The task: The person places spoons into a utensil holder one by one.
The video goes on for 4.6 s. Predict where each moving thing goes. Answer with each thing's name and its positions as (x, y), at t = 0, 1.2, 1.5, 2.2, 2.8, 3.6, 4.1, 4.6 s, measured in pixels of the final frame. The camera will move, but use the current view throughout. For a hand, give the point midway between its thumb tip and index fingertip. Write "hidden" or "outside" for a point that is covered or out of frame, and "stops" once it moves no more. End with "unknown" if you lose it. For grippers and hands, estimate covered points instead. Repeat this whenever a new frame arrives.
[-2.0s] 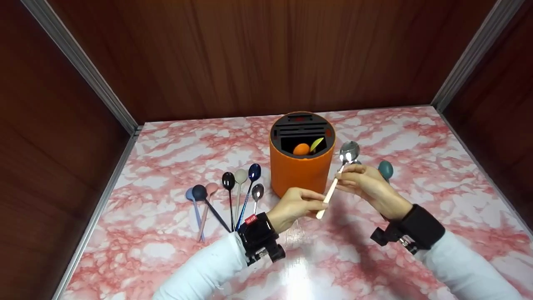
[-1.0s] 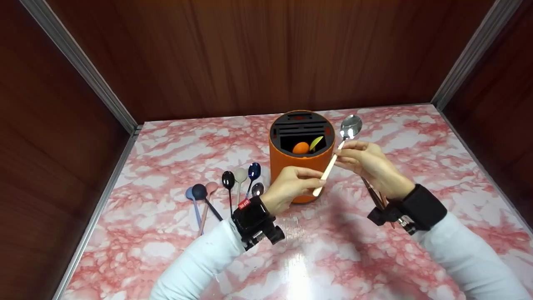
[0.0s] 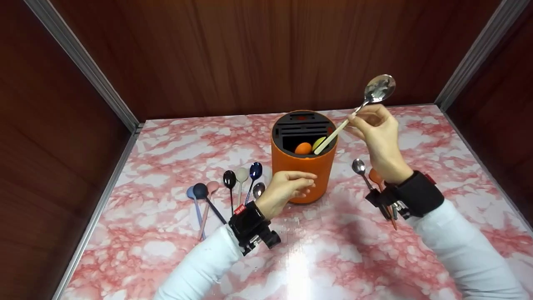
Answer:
steel spoon with cream handle: (355, 113) (335, 130) (331, 138) (329, 129) stops
ornate silver spoon: (258, 193) (258, 193) (258, 193) (258, 193) (258, 193) (257, 210) (255, 210) (253, 209)
left hand: (318, 177) (315, 209) (310, 210) (282, 200) (262, 185) (262, 195) (259, 195) (256, 195)
right hand: (357, 112) (336, 130) (340, 131) (344, 170) (340, 199) (341, 207) (339, 209) (338, 211)

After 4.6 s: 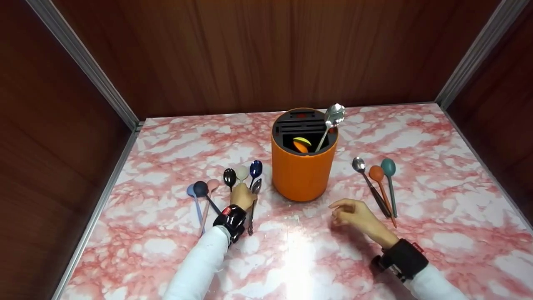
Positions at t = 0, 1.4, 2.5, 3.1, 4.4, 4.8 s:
ornate silver spoon: (253, 206) (276, 207) (288, 212) (289, 208) (289, 190) (288, 183)
left hand: (257, 193) (277, 196) (289, 201) (290, 196) (287, 177) (286, 168)
right hand: (337, 208) (316, 213) (302, 225) (304, 222) (304, 203) (304, 195)

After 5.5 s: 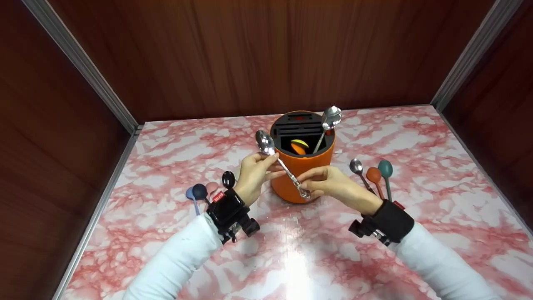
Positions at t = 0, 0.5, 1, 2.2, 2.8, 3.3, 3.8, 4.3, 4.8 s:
ornate silver spoon: (282, 165) (275, 145) (271, 123) (278, 126) (279, 133) hidden hidden hidden hidden
left hand: (283, 153) (275, 134) (271, 112) (282, 118) (283, 127) (261, 135) (252, 160) (245, 172) (244, 180)
right hand: (303, 182) (311, 183) (316, 188) (322, 193) (323, 196) (323, 197) (324, 200) (328, 204) (331, 206)

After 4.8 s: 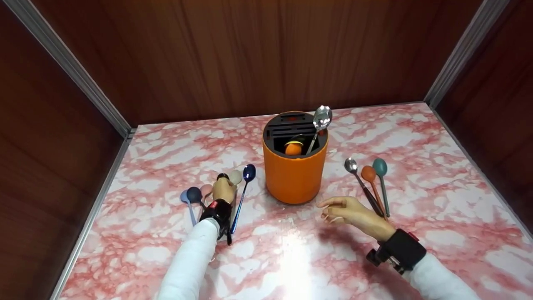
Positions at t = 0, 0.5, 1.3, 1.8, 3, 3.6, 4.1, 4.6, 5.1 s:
off-white plastic spoon: (235, 187) (235, 188) (242, 195) (257, 199) (276, 211) (275, 207) (273, 196) (272, 186) (271, 176)
left hand: (239, 182) (238, 183) (246, 181) (258, 186) (275, 200) (275, 195) (274, 185) (272, 173) (269, 162)
right hand: (326, 207) (329, 210) (323, 212) (308, 216) (291, 225) (292, 221) (292, 213) (291, 202) (293, 193)

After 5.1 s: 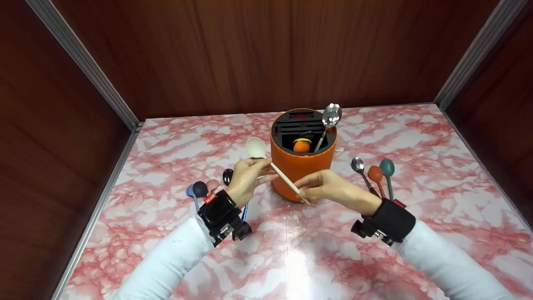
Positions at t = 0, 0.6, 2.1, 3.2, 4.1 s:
off-white plastic spoon: (279, 172) (273, 155) (276, 121) (291, 140) (291, 140)
left hand: (276, 158) (269, 142) (277, 110) (281, 125) (237, 140)
right hand: (300, 190) (307, 190) (315, 206) (316, 208) (319, 209)

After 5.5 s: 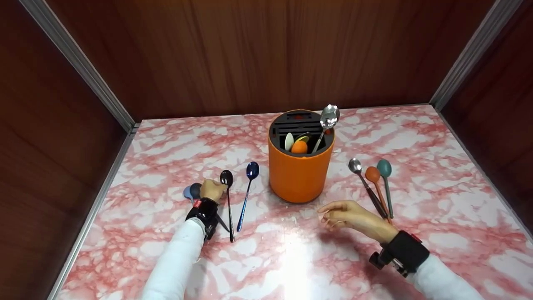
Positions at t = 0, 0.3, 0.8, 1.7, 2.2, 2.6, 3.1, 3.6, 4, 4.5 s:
glossy black metal spoon: (229, 204) (229, 204) (231, 204) (234, 205) (245, 205) (260, 208) (273, 211) (280, 215) stops
left hand: (232, 184) (231, 188) (231, 188) (231, 189) (238, 190) (252, 195) (262, 199) (269, 201) (272, 202) (274, 202)
right hand: (326, 212) (327, 211) (329, 212) (330, 213) (329, 212) (324, 214) (314, 218) (302, 228) (300, 233) (299, 236)

